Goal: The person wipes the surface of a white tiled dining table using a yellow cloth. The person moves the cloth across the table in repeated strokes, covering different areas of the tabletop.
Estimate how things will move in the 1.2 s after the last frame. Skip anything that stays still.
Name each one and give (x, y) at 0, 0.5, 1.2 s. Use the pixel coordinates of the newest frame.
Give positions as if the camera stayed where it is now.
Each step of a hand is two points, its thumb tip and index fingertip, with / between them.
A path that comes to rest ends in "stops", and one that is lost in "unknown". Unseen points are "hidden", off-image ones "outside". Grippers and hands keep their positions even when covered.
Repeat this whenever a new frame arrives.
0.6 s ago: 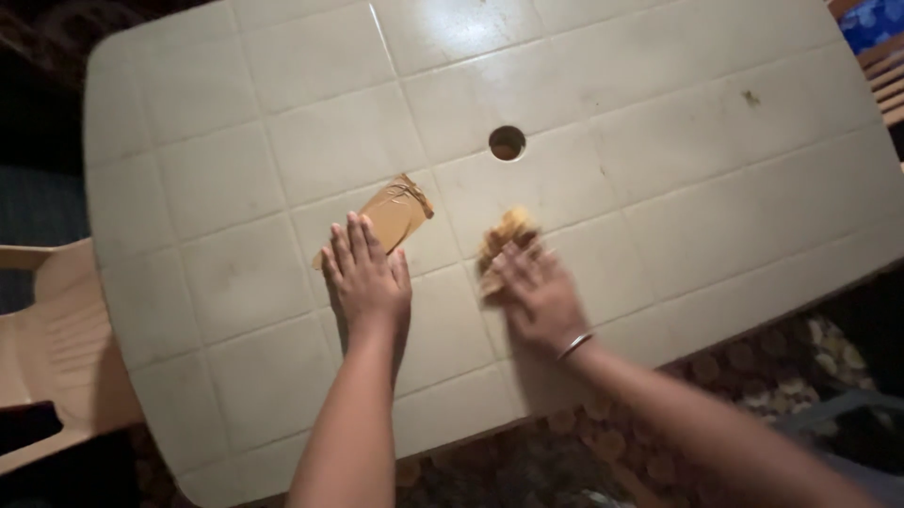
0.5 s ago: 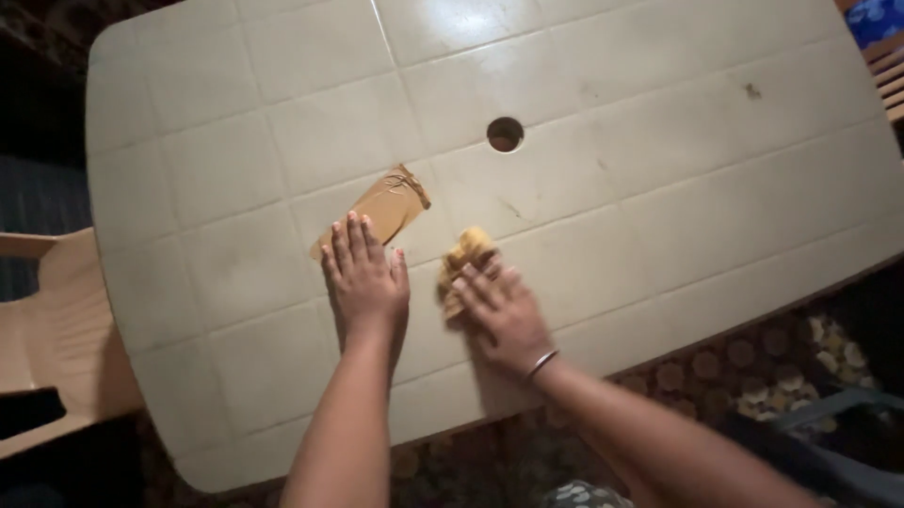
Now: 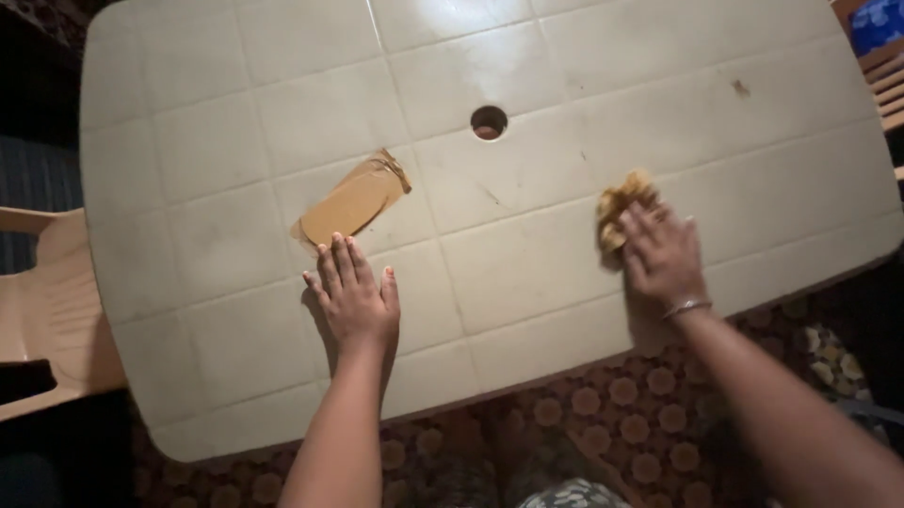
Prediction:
yellow cloth: (626, 212) (437, 294) (596, 215)
left hand: (388, 272)/(347, 239) (396, 284)/(357, 250) (393, 290)/(352, 257)
right hand: (622, 257)/(617, 219) (455, 359)/(433, 310) (589, 256)/(585, 223)

